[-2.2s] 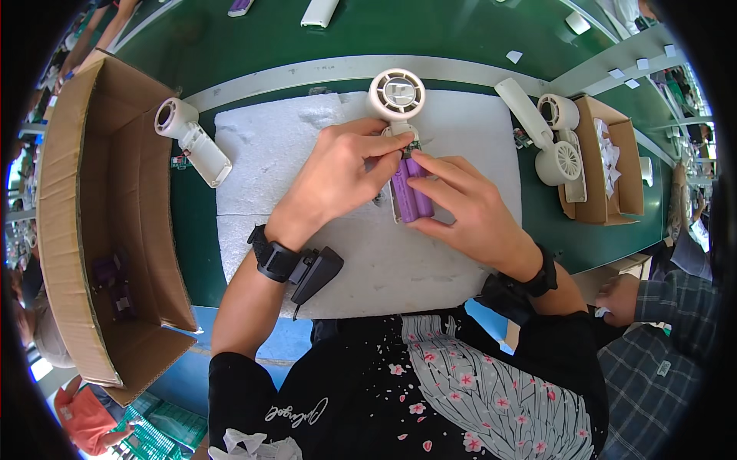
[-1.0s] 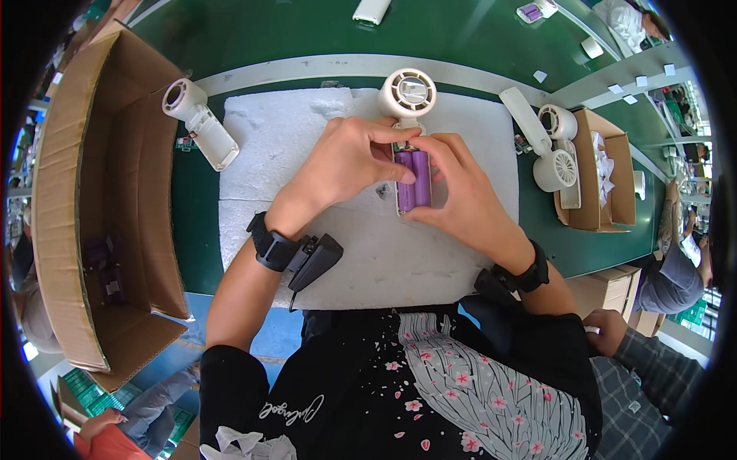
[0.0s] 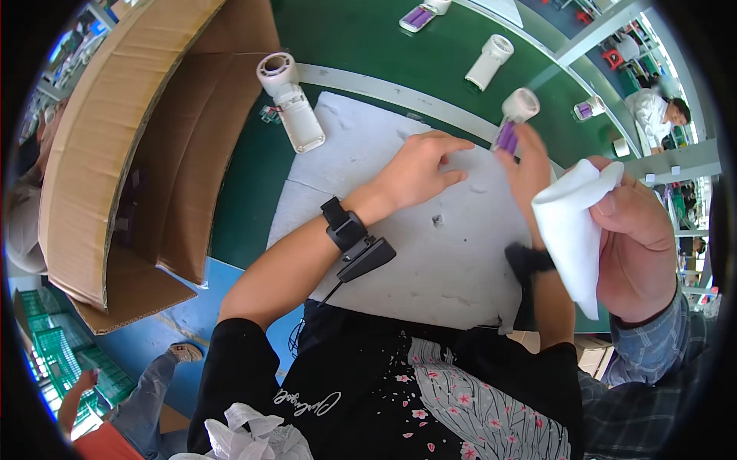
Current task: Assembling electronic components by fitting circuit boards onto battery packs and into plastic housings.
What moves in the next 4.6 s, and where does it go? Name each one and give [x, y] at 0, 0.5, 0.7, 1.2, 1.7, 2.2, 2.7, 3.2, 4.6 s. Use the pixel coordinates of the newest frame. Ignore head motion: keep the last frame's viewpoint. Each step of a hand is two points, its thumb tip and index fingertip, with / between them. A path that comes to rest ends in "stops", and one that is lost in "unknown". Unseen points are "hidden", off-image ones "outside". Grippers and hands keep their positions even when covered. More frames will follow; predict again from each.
white handheld fan housing: [514, 120] [613, 152] stops
purple battery pack: [506, 138] [612, 161] stops
white handheld fan housing: [291, 102] [291, 102] [291, 102] [290, 109] [332, 158] [376, 211] [415, 260] [473, 181] [475, 187]
small green circuit board: [269, 114] [269, 114] hidden hidden hidden hidden [394, 245] [446, 182] [426, 184]
left hand: [463, 177]/[474, 144] [411, 99]/[411, 76] [316, 81]/[301, 52] [294, 110]/[283, 75] [303, 321]/[302, 290] [288, 363]/[275, 339] [158, 204]/[132, 205] [212, 126]/[190, 120] [475, 203]/[483, 175]
right hand: [467, 206]/[480, 165] [475, 199]/[477, 178] [476, 200]/[479, 185] [551, 166]/[462, 171] [357, 378]/[346, 358] [342, 400]/[349, 381] [418, 280]/[437, 240] [480, 193]/[502, 144] [509, 185]/[516, 185]

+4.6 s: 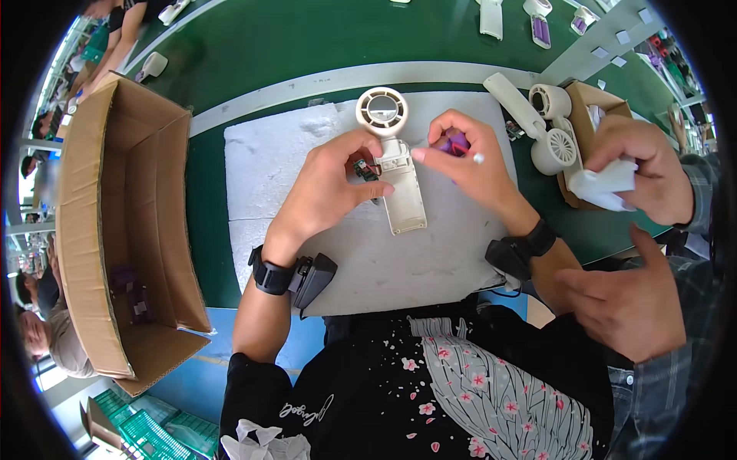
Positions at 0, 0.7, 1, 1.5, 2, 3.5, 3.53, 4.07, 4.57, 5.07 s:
small green circuit board: [366, 170] [366, 167] [374, 170] [369, 178] hidden [381, 159] [380, 159] [376, 171] [376, 174] [376, 178]
purple battery pack: [453, 144] [441, 158] [432, 171] [414, 180] [395, 210] hidden hidden hidden hidden [429, 163]
left hand: [384, 194]/[378, 157] [370, 182]/[374, 157] [378, 190]/[383, 159] [369, 199]/[376, 172] [341, 225]/[355, 218] [408, 175]/[396, 163] [408, 173]/[395, 161] [385, 145]/[388, 159] [382, 153]/[387, 163] [383, 161]/[387, 158]
right hand: [420, 149]/[433, 143] [408, 164]/[422, 158] [400, 178]/[404, 169] [387, 187]/[385, 177] [372, 211]/[370, 204] [416, 148]/[407, 131] [415, 148]/[404, 130] [401, 159]/[397, 146] [402, 165]/[401, 158] [396, 171]/[396, 164]

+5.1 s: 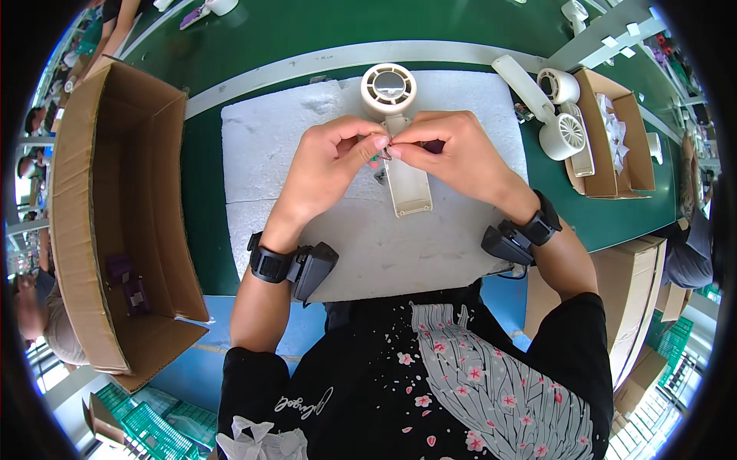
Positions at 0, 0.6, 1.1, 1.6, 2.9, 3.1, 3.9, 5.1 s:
small green circuit board: [375, 162] hidden hidden [382, 164] [392, 126] [400, 130] [397, 133] [378, 152]
purple battery pack: [433, 146] [418, 196] [398, 253] hidden [441, 142] [439, 144] [430, 141] [419, 153]
left hand: [384, 143]/[387, 140] [343, 164]/[347, 157] [245, 341]/[231, 298] [385, 90]/[370, 69] [386, 147]/[394, 112] [385, 148]/[392, 114] [379, 150]/[384, 129] [377, 170]/[384, 138]
right hand: [397, 154]/[397, 146] [365, 162]/[358, 151] [366, 202]/[365, 198] [408, 181]/[402, 175] [410, 143]/[407, 129] [407, 143]/[407, 117] [396, 145]/[394, 119] [393, 154]/[391, 140]

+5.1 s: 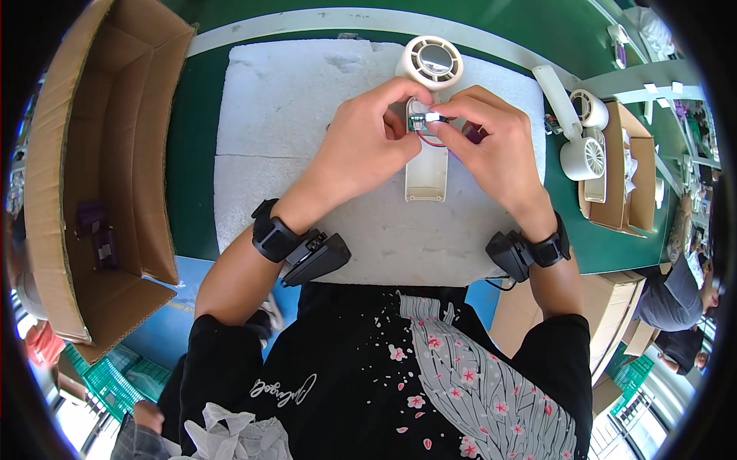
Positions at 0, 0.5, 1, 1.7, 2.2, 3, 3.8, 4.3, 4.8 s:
small green circuit board: [419, 121] [422, 123] [416, 135] [403, 161] [390, 154] [379, 179] [382, 181] [387, 175] [396, 148]
purple battery pack: [473, 133] [474, 136] [451, 188] [456, 196] [451, 187] [449, 224] [450, 236] [453, 217] [468, 293]
left hand: [412, 142]/[428, 108] [411, 141]/[423, 111] [386, 141]/[405, 124] [376, 186]/[407, 151] [372, 181]/[400, 150] [367, 206]/[392, 178] [368, 211]/[391, 182] [374, 198]/[397, 170] [388, 181]/[414, 141]
right hand: [437, 127]/[439, 111] [438, 127]/[440, 113] [419, 136]/[432, 127] [476, 208]/[483, 164] [487, 192]/[487, 177] [481, 214]/[487, 207] [564, 116]/[562, 112] [462, 224]/[453, 150] [495, 307]/[449, 155]

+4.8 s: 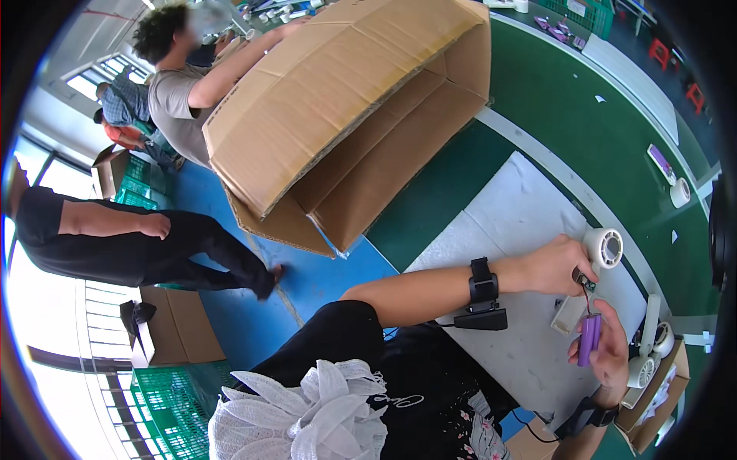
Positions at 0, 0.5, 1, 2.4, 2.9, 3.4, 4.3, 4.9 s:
white handheld fan housing: [585, 283] [585, 283] [590, 255] [597, 256] [600, 259] [585, 253] [585, 280] [586, 279]
small green circuit board: [585, 281] [592, 285] [601, 268] [601, 268] [595, 268] [589, 274] [577, 289] [578, 284]
purple battery pack: [590, 339] [605, 324] [601, 292] [602, 286] [607, 288] [574, 284] [561, 323] [564, 319]
left hand: [574, 291]/[591, 282] [587, 292]/[600, 281] [590, 269]/[604, 262] [591, 267]/[603, 263] [585, 286]/[600, 265] [570, 287]/[589, 265] [565, 312]/[590, 286] [569, 310]/[594, 286]
right hand: [592, 352]/[597, 295] [594, 358]/[604, 299] [577, 323]/[597, 278] [579, 313]/[592, 287] [581, 307]/[602, 274] [561, 313]/[584, 266] [555, 343]/[580, 303] [557, 338]/[583, 298]

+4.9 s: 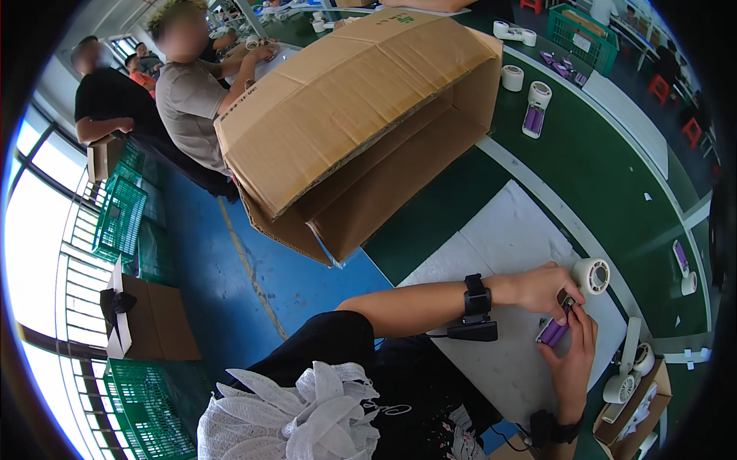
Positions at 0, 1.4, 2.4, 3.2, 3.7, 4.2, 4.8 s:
white handheld fan housing: [575, 297] [663, 256] stops
purple battery pack: [554, 331] [657, 269] stops
purple battery pack: hidden hidden hidden [599, 288] [596, 257] [593, 235] [593, 235]
white handheld fan housing: [626, 365] [626, 365] [626, 365] [626, 365] [624, 327] [637, 296] [587, 304]
left hand: [558, 325]/[582, 303] [389, 132]/[346, 115] [383, 167]/[363, 153] [594, 307]/[609, 294] [603, 258]/[602, 251] [604, 249]/[601, 243] [597, 245]/[597, 228]
right hand: [545, 352]/[571, 314] [583, 358]/[588, 348] unknown

